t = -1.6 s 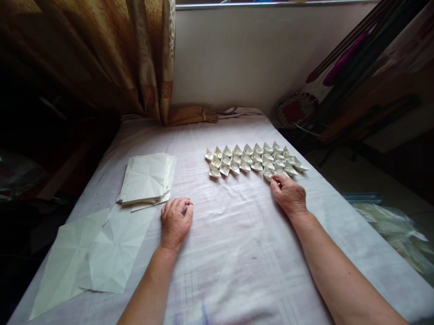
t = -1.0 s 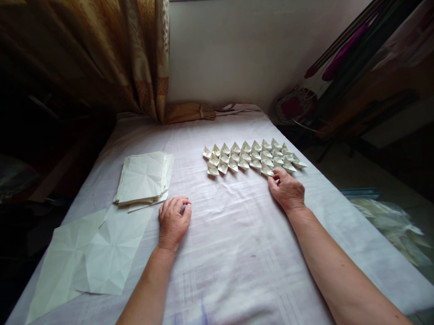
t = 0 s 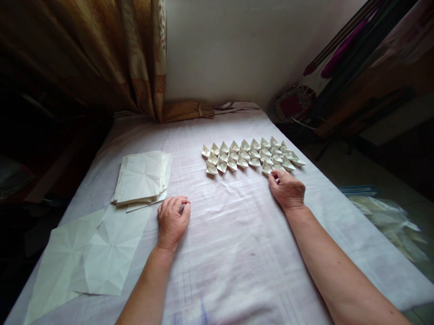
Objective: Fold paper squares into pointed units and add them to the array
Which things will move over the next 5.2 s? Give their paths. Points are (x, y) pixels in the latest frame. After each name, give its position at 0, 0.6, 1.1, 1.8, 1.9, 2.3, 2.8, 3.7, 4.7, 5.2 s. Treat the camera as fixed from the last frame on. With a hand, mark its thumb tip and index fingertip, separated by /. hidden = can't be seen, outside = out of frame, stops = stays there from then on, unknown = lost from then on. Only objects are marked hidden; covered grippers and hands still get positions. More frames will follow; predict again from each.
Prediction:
creased white paper square: (140, 175) (140, 175) (140, 175) (140, 175) (140, 175) (140, 175) (136, 177) (138, 177) (176, 192) (189, 196)
left hand: (186, 205)/(188, 205) (186, 205)/(189, 205) (186, 205)/(189, 205) (163, 200)/(155, 190) (161, 200)/(154, 191) (159, 195)/(154, 189) (148, 195)/(151, 193) (149, 197)/(145, 190) (190, 209)/(195, 206) (182, 223)/(190, 207)
right hand: (272, 175)/(271, 174) (270, 176)/(269, 172) (261, 179)/(259, 175) (206, 200)/(203, 202) (206, 200)/(203, 203) (206, 200)/(203, 203) (207, 201)/(205, 204) (208, 201)/(206, 203) (206, 209)/(197, 201) (212, 209)/(205, 211)

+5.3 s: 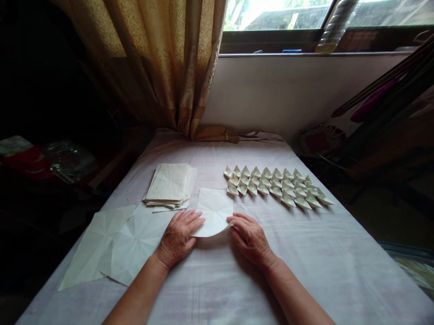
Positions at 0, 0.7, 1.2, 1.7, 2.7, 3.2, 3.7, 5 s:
creased white paper square: (214, 211) (216, 230) (215, 225) stops
left hand: (191, 234)/(206, 220) (200, 230)/(200, 231) (224, 249)/(225, 230) (226, 253)/(224, 224) (225, 250)/(224, 223) stops
right hand: (235, 228)/(227, 227) (238, 226)/(235, 232) (234, 221)/(232, 228) (233, 219)/(233, 226) (233, 218)/(234, 225) (235, 219)/(233, 215) (231, 224)/(228, 224) (235, 245)/(227, 244)

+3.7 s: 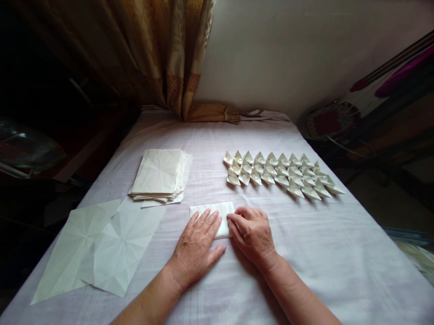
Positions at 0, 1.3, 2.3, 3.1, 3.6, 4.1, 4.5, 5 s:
left hand: (224, 247)/(223, 219) (225, 247)/(222, 218) (221, 258)/(230, 233) (188, 266)/(201, 244) (186, 263)/(198, 246) (185, 264)/(198, 246) (208, 252)/(206, 240) (225, 248)/(221, 219)
right hand: (231, 219)/(228, 219) (236, 244)/(227, 243) (241, 250)/(230, 241) (241, 249)/(230, 242) (212, 231)/(205, 214) (218, 229)/(215, 209) (231, 229)/(227, 209) (231, 229)/(228, 209)

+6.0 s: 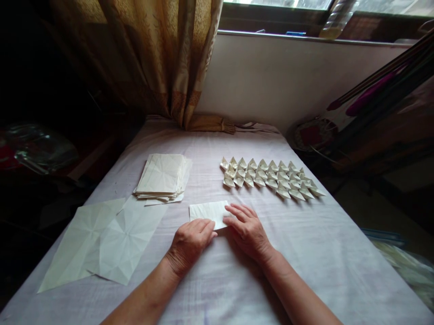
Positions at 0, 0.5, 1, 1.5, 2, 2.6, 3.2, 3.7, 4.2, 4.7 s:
creased white paper square: (210, 216) (213, 222) (213, 229) (211, 221) stops
left hand: (217, 232)/(214, 226) (203, 232)/(208, 233) (196, 240)/(203, 239) (197, 231)/(195, 234) (197, 223)/(196, 216) (208, 236)/(210, 219) (207, 236)/(210, 219) (207, 235)/(210, 218) (201, 229)/(210, 218) (213, 225)/(209, 219)
right hand: (231, 222)/(225, 222) (230, 235)/(222, 227) (231, 233)/(220, 228) (226, 226)/(222, 229) (222, 218)/(224, 227) (222, 218)/(224, 224) (222, 218)/(224, 225) (222, 218)/(224, 225) (210, 221)/(216, 212) (225, 223)/(232, 207)

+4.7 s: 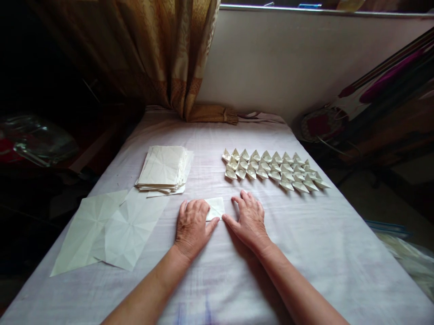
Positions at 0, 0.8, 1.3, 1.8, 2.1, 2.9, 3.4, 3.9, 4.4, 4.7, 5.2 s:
creased white paper square: (211, 209) (209, 209) (209, 209) (209, 209) (212, 213) (214, 213) (215, 214) (218, 224) (218, 219) stops
left hand: (214, 217)/(210, 211) (194, 215)/(198, 213) (195, 202)/(196, 205) (194, 199)/(195, 200) (193, 210)/(195, 209) (201, 214)/(204, 209) (200, 224)/(211, 217) (211, 236)/(215, 236) (209, 221)/(213, 208) (212, 223)/(215, 214) (215, 229)/(223, 221)
right hand: (226, 214)/(233, 199) (226, 213)/(232, 199) (226, 214)/(232, 200) (229, 212)/(231, 200) (220, 231)/(213, 224) (213, 233)/(207, 223) (220, 226)/(210, 224) (232, 236)/(223, 231) (226, 220)/(228, 226) stops

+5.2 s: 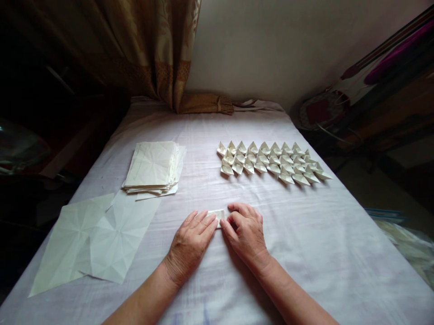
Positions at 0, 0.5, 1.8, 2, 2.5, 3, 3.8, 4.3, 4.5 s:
left hand: (212, 232)/(220, 222) (211, 231)/(219, 221) (214, 223)/(213, 208) (215, 221)/(212, 222) (203, 216)/(208, 206) (201, 230)/(210, 219) stops
right hand: (224, 218)/(227, 226) (226, 220)/(227, 226) (223, 217)/(222, 218) (221, 217)/(220, 215) (220, 211)/(219, 217) (221, 210)/(219, 214) (218, 215)/(217, 216) (211, 219)/(217, 219) (215, 220)/(219, 219)

